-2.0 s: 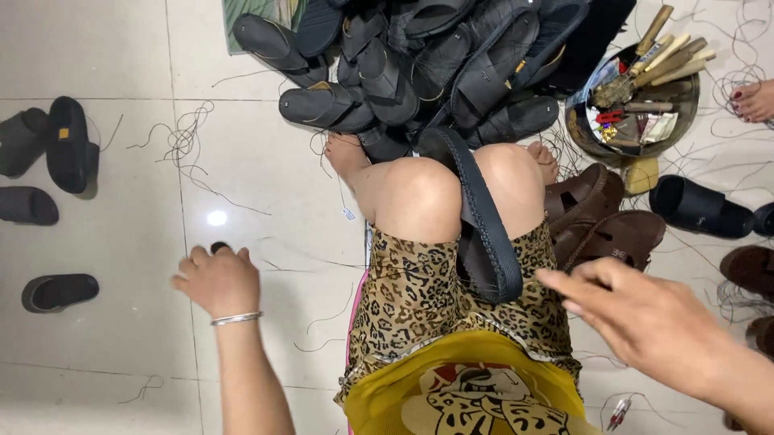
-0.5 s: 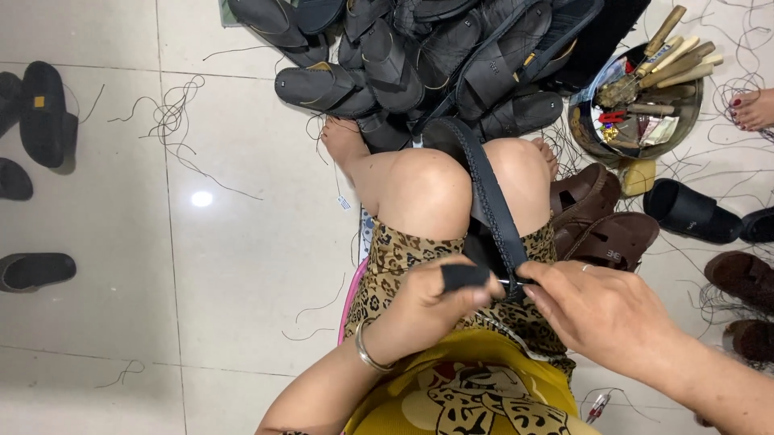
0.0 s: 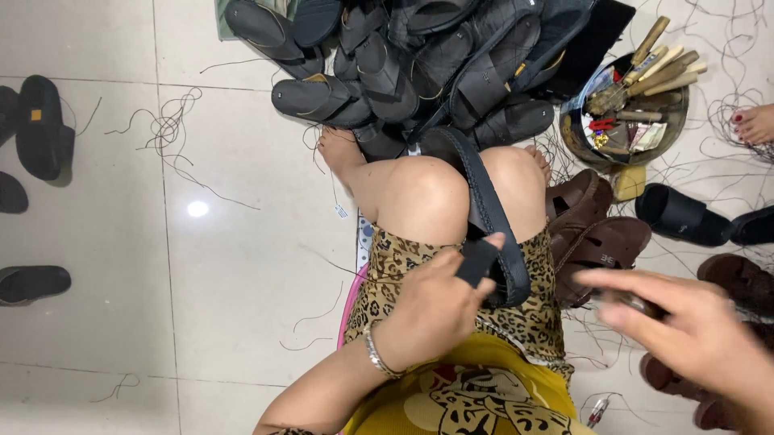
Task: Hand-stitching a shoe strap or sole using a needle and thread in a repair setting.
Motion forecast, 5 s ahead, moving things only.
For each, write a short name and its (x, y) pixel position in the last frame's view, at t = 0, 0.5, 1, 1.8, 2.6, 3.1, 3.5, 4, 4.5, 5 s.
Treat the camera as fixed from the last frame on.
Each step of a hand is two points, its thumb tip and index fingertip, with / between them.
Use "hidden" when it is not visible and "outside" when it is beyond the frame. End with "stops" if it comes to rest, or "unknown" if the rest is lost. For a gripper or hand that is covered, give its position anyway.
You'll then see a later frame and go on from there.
wooden-handled stitching awl: (629, 303) (520, 320) (537, 306) (573, 278) (531, 290) (528, 284) (554, 286) (624, 314) (688, 340) (698, 345)
length of black thread: (345, 268) (494, 315) hidden hidden hidden (513, 290) hidden hidden hidden hidden
left hand: (483, 279)/(494, 237) (489, 327)/(496, 296) (397, 295)/(423, 299) (407, 291)/(414, 266) (516, 300)/(492, 249) (506, 357)/(517, 334) (490, 295)/(487, 292) (523, 299)/(507, 238) (538, 304)/(530, 255) (505, 292)/(481, 299)
right hand: (602, 327)/(588, 283) (524, 323)/(508, 303) (593, 258)/(591, 215) (571, 316)/(541, 266) (580, 313)/(536, 276) (536, 295)/(527, 264) (585, 314)/(536, 271) (564, 280)/(546, 275) (727, 369)/(697, 364) (680, 364)/(636, 296)

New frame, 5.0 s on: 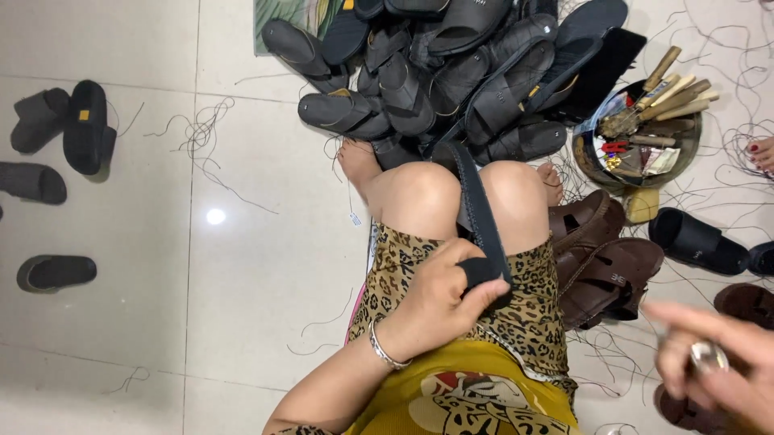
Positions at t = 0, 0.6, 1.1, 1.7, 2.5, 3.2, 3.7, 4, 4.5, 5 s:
black slide sandal with stitched sole: (476, 222) (464, 207) (463, 212) (464, 212) (465, 217) (460, 226) (460, 226) (454, 227) (455, 230) (462, 237)
wooden-handled stitching awl: (705, 359) (588, 349) (524, 322) (517, 314) (625, 337) (551, 413) (572, 298) hidden hidden hidden
left hand: (506, 292)/(483, 299) (499, 284)/(487, 280) (498, 272)/(490, 270) (496, 267)/(485, 262) (533, 319)/(523, 292) (464, 387)/(441, 405) (298, 305)/(277, 303) (476, 308)/(425, 313) (454, 312)/(422, 324) (460, 320)/(433, 326)
right hand: (686, 378)/(642, 309) (573, 351)/(548, 327) (513, 323)/(497, 309) (504, 310)/(489, 297) (596, 338)/(586, 345) (513, 408)/(507, 399) (571, 293)/(583, 236) (503, 319)/(487, 284) (489, 321)/(458, 295) (491, 325)/(465, 304)

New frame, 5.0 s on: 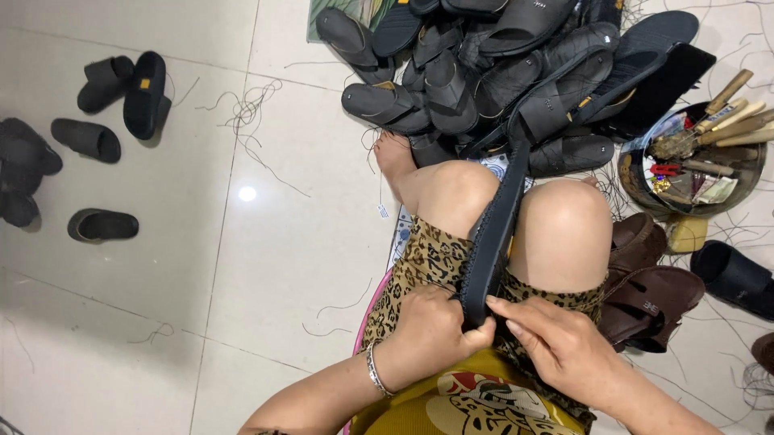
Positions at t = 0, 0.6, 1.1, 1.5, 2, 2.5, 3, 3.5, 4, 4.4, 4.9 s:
black slide sandal with stitched sole: (496, 234) (493, 230) (500, 229) (496, 233) (496, 231) (495, 225) (497, 229) (497, 225) (494, 216) (505, 223) (498, 220)
wooden-handled stitching awl: hidden hidden (541, 319) (524, 314) hidden hidden hidden (643, 363) (606, 405) (658, 402) (703, 271)
length of black thread: hidden hidden (469, 320) (474, 289) hidden hidden hidden hidden hidden hidden hidden
left hand: (485, 319)/(455, 323) (490, 321)/(461, 325) (452, 337)/(449, 340) (463, 304)/(472, 280) (476, 317)/(486, 286) (507, 321)/(486, 247) (504, 312)/(497, 243) (507, 307)/(502, 248) (506, 311)/(490, 315) (531, 322)/(535, 270) (544, 313)/(528, 301)
right hand: (516, 328)/(492, 303) (502, 309)/(501, 292) (519, 328)/(514, 291) (515, 329)/(506, 293) (541, 336)/(507, 300) (578, 356)/(571, 301) (619, 335)/(601, 325) (630, 365)/(624, 362) (611, 411)/outside (650, 374)/(639, 355) (717, 216)/(702, 213)

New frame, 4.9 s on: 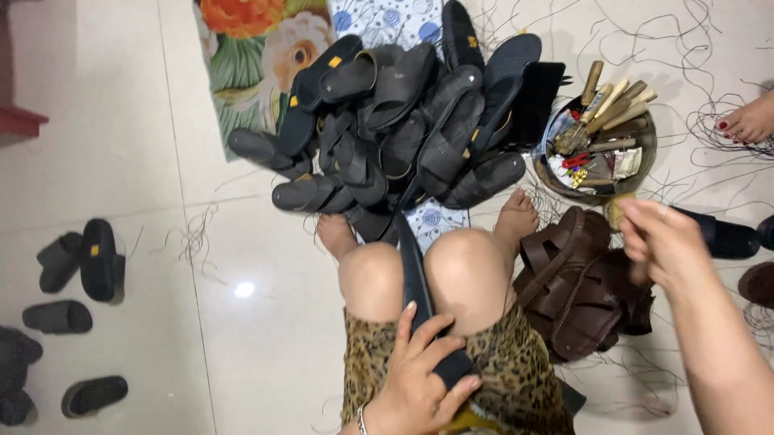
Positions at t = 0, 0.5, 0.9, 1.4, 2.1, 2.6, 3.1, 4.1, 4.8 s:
black slide sandal with stitched sole: (418, 295) (375, 304) (384, 292) (420, 289) (420, 289) (420, 289) (420, 289) (420, 289) (407, 286)
wooden-handled stitching awl: (639, 263) (626, 277) (616, 287) (603, 301) (499, 338) (504, 358) hidden hidden hidden
red thread snips: (576, 161) (563, 171) (580, 178) (602, 254) (500, 347) (490, 356) (484, 361) (499, 339) hidden
left hand: (477, 381)/(464, 369) (509, 191)/(498, 196) (487, 197)/(470, 187) (394, 357)/(393, 328) (425, 370)/(424, 374) (412, 361)/(413, 369) (379, 424)/(381, 434) (377, 380)/(354, 348) (460, 373)/(435, 378)
right hand: (629, 210)/(618, 209) (563, 185)/(563, 180) (576, 188)/(589, 188) (604, 262)/(603, 241) (513, 340)/(502, 312) (491, 354)/(483, 324) (477, 363)/(474, 335) (491, 339)/(485, 332) (640, 426)/(625, 405)

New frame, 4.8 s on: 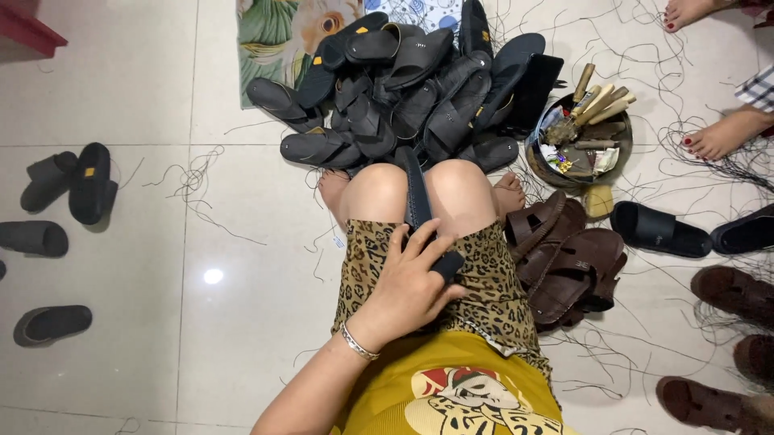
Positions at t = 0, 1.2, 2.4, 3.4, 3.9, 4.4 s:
black slide sandal with stitched sole: (420, 215) (427, 295) (446, 322) (450, 318) (340, 287) (42, 288)
red thread snips: hidden (542, 297) (386, 299) (465, 228) hidden hidden
length of black thread: hidden (509, 291) (340, 315) (295, 337) stops
left hand: (462, 284)/(438, 291) (501, 248)/(498, 266) (330, 322)/(340, 327) (295, 335)/(271, 318) (274, 316)/(261, 294) (253, 260)/(230, 256)
right hand: (612, 374)/(600, 358) (529, 304)/(546, 285) (388, 313)/(389, 292) (462, 243)/(454, 226) unknown

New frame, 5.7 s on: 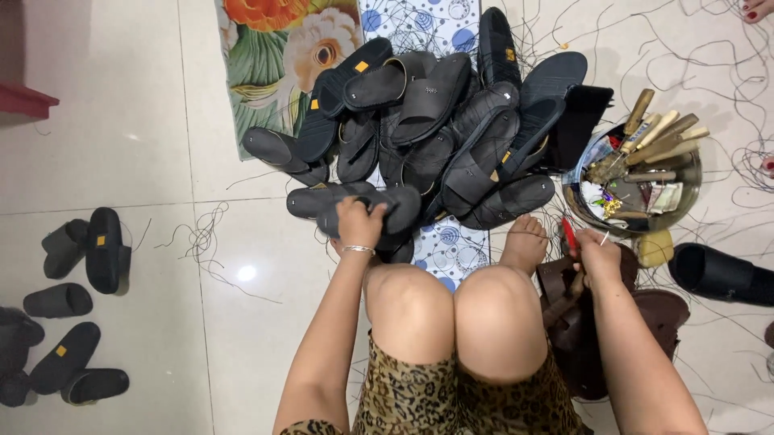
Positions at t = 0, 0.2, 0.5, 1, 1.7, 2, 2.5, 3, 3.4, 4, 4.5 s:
black thong flip-flop: (370, 211) (368, 213) (441, 344) (459, 328) (442, 388) (442, 388) (460, 366) (464, 364) (468, 364) (463, 361) (454, 377)
wooden-handled stitching awl: (571, 294) (599, 286) (593, 337) outside (624, 407) (645, 374) (545, 384) (548, 384) (519, 390) (506, 379) hidden
red thread snips: (568, 236) (579, 249) hidden hidden hidden hidden (512, 298) stops
length of black thread: hidden hidden hidden hidden hidden (316, 376) (351, 375) (351, 375) (351, 375) (371, 391) (370, 385)
left hand: (386, 208)/(368, 211) (368, 216)/(352, 217) (410, 357)/(399, 346) (442, 323)/(442, 310) outside/(397, 427) (183, 341)/(174, 330) (488, 411)/(458, 302) (488, 413)/(461, 307) (492, 402)/(467, 327) outside/(474, 428) (461, 396)/(462, 389)
right hand: (582, 232)/(584, 231) (596, 236)/(597, 229) (538, 336)/(541, 281) (579, 429)/(550, 427) outside (657, 361)/(664, 300) (555, 402)/(506, 376) (551, 399)/(503, 375) (521, 399)/(503, 382) (514, 378)/(499, 346) (606, 418)/(535, 366)

